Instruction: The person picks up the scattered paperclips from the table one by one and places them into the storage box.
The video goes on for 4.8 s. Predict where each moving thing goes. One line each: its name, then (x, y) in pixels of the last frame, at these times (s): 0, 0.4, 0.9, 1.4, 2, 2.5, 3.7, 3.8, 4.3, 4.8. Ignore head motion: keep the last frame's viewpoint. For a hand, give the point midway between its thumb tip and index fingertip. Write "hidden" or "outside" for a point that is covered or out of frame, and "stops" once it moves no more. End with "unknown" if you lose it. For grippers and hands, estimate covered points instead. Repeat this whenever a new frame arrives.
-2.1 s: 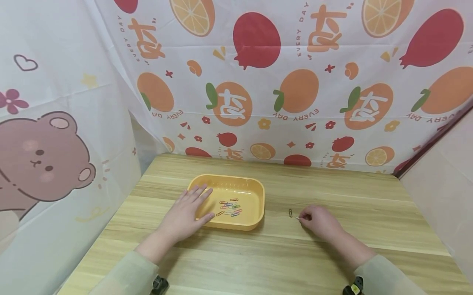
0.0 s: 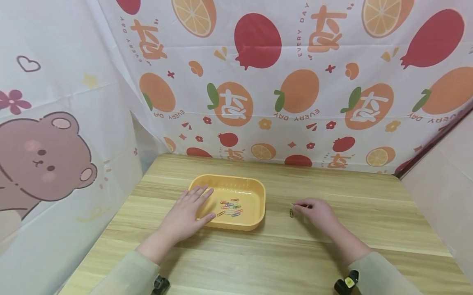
white paperclip: (293, 205) (278, 195) (253, 188) (237, 188) (226, 199) (226, 209) hidden hidden hidden hidden
right hand: (281, 207) (266, 197) (241, 189) (225, 188) (213, 203) (216, 212) (214, 204) (215, 202) (227, 195) (250, 192)

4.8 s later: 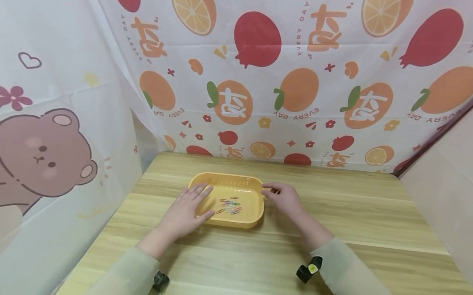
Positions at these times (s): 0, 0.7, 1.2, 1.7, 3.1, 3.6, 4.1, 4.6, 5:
gold paperclip: (290, 211) (290, 211) (290, 211) (289, 211) (289, 209) (290, 204) (285, 199) (272, 189) (256, 181)
right hand: (250, 190) (279, 203) (279, 209) (278, 212) (280, 211) (278, 207) (273, 201) (260, 190) (244, 183)

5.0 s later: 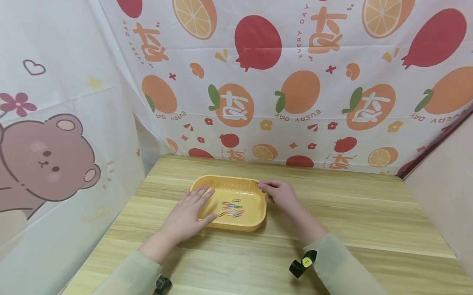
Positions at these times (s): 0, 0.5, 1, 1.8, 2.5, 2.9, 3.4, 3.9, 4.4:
gold paperclip: (257, 184) (238, 182) (229, 192) (234, 200) stops
right hand: (245, 185) (225, 184) (217, 195) (222, 202) (219, 197) (220, 191) (232, 186) (255, 193) (281, 207)

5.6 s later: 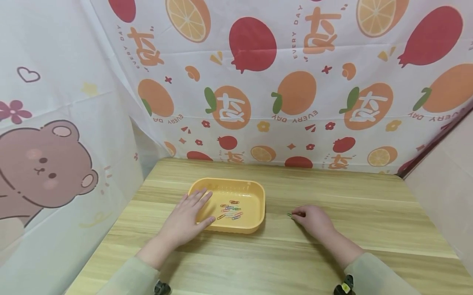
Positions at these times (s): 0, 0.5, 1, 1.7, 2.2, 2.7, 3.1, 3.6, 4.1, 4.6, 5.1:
green paperclip: (291, 216) (290, 215) (290, 215) (290, 217) (290, 217) (291, 216) (292, 211) (290, 202) (275, 192) (255, 185) (236, 186)
right hand: (280, 217) (280, 218) (282, 218) (280, 219) (280, 219) (280, 218) (281, 213) (279, 204) (265, 194) (243, 188) (224, 189)

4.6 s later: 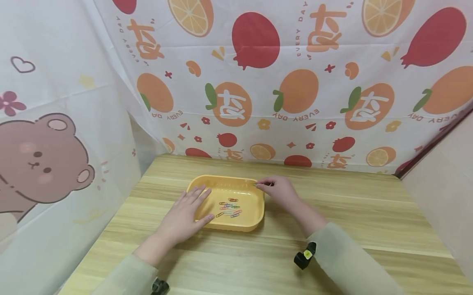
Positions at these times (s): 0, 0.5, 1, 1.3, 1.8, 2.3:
green paperclip: (255, 184) (235, 184) (226, 191) (226, 198) stops
right hand: (243, 187) (224, 187) (215, 194) (216, 200) stops

